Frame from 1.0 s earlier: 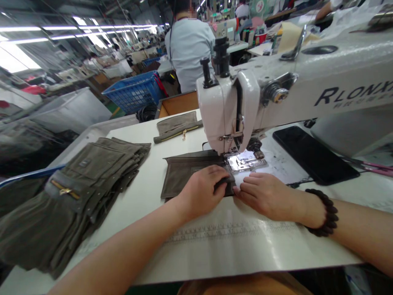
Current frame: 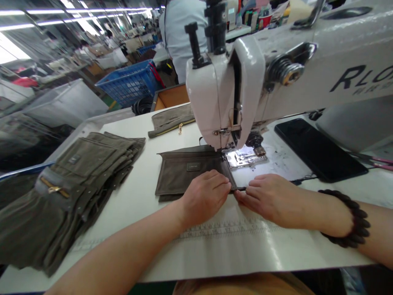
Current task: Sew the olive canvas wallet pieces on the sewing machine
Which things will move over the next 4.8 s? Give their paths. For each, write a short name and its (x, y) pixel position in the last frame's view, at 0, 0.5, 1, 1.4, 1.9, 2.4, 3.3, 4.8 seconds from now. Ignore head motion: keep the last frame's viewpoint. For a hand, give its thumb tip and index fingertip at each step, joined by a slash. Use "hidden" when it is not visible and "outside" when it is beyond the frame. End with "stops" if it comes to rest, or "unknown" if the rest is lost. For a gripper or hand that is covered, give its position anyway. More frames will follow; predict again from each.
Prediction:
olive canvas zippered wallet piece: (193, 172) (191, 170) (190, 165) (190, 159) (191, 159) (191, 159) (190, 154) (223, 215)
left hand: (231, 188)/(232, 189) (228, 184)/(232, 185) (227, 179)/(231, 183) (225, 172)/(227, 175) (228, 180)/(227, 180) (227, 177)/(229, 178) (225, 175)/(226, 174) (219, 193)/(224, 176)
right hand: (243, 201)/(242, 200) (238, 201)/(237, 193) (233, 194)/(238, 190) (232, 193)/(230, 180) (234, 192)/(234, 183) (235, 176)/(232, 173) (239, 179)/(232, 176) (241, 187)/(239, 186)

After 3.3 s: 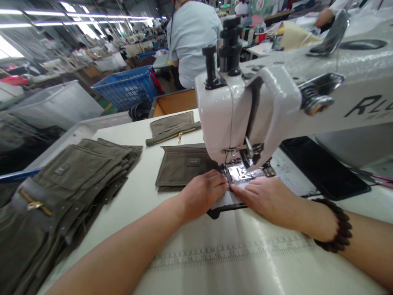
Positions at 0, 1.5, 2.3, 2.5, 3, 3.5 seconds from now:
olive canvas zippered wallet piece: (191, 166) (226, 236) (216, 230) (218, 240) (220, 246) (218, 248)
left hand: (228, 191)/(229, 189) (222, 210)/(226, 191) (226, 292)/(240, 279) outside outside outside
right hand: (242, 195)/(234, 191) (245, 204)/(243, 202) outside/(265, 282) outside outside outside

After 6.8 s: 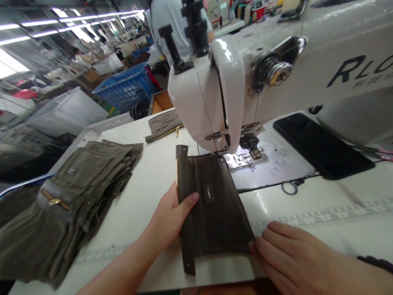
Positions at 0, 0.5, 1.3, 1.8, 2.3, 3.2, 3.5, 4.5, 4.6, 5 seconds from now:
olive canvas zippered wallet piece: (212, 205) (206, 182) (199, 155) (192, 148) (191, 144) (187, 145) (192, 197) (192, 191) (191, 187) (188, 173)
left hand: (200, 189)/(196, 180) (196, 173)/(192, 164) (203, 171)/(207, 165) (215, 173)/(222, 171) (216, 164)/(221, 163) (207, 172)/(204, 165) (228, 231)/(230, 198) (227, 211)/(234, 196) (224, 204)/(232, 191) (219, 184)/(226, 174)
right hand: (263, 262)/(265, 266) (250, 230)/(251, 234) (233, 180)/(228, 184) (233, 180)/(225, 175) (233, 179)/(225, 174) (233, 184)/(228, 177) (243, 226)/(234, 199) (249, 205)/(243, 205) (246, 198)/(241, 199) (239, 177)/(231, 174)

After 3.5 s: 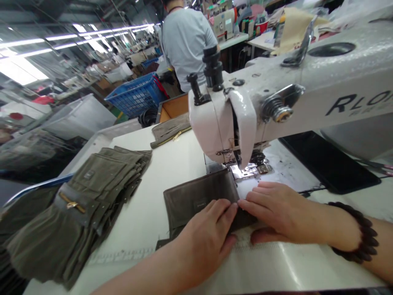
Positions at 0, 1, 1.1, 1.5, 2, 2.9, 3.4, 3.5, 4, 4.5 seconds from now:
olive canvas zippered wallet piece: (200, 205) (200, 199) (198, 195) (196, 182) (194, 174) (195, 173) (194, 172) (194, 171) (194, 168) (194, 166)
left hand: (235, 241)/(237, 208) (234, 221)/(240, 206) (231, 214)/(238, 200) (225, 193)/(232, 184) (225, 183)/(229, 180) (224, 186)/(229, 183) (225, 185)/(228, 182) (225, 185)/(228, 181) (225, 183)/(225, 181) (225, 179)/(225, 177)
right hand: (250, 237)/(241, 209) (255, 215)/(249, 215) (252, 209)/(247, 209) (245, 187)/(237, 184) (246, 180)/(236, 178) (245, 183)/(245, 180) (241, 180)/(237, 182) (241, 180)/(236, 182) (241, 178)/(235, 180) (241, 176)/(233, 174)

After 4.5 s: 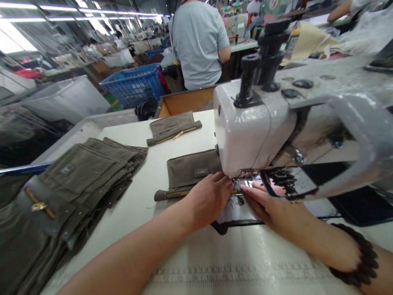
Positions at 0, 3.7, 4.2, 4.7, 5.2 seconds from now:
olive canvas zippered wallet piece: (196, 173) (178, 125) stops

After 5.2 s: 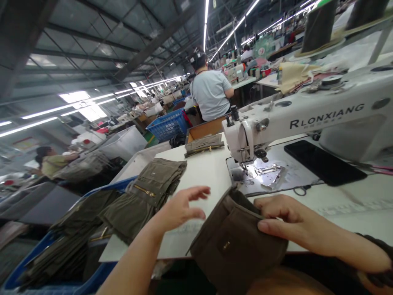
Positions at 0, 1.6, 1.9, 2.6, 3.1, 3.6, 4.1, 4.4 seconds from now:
olive canvas zippered wallet piece: (236, 242) hidden (230, 253) (221, 232) (224, 241) (232, 232) (228, 225) (229, 223)
stack of olive canvas wallet pieces: (146, 197) (147, 189) stops
left hand: (204, 205)/(205, 187) (129, 211)/(145, 194) (159, 196)/(166, 189) (232, 216)/(226, 203) (228, 202)/(225, 205) (228, 195)/(223, 198) (218, 190)/(215, 190) (216, 189)/(213, 189)

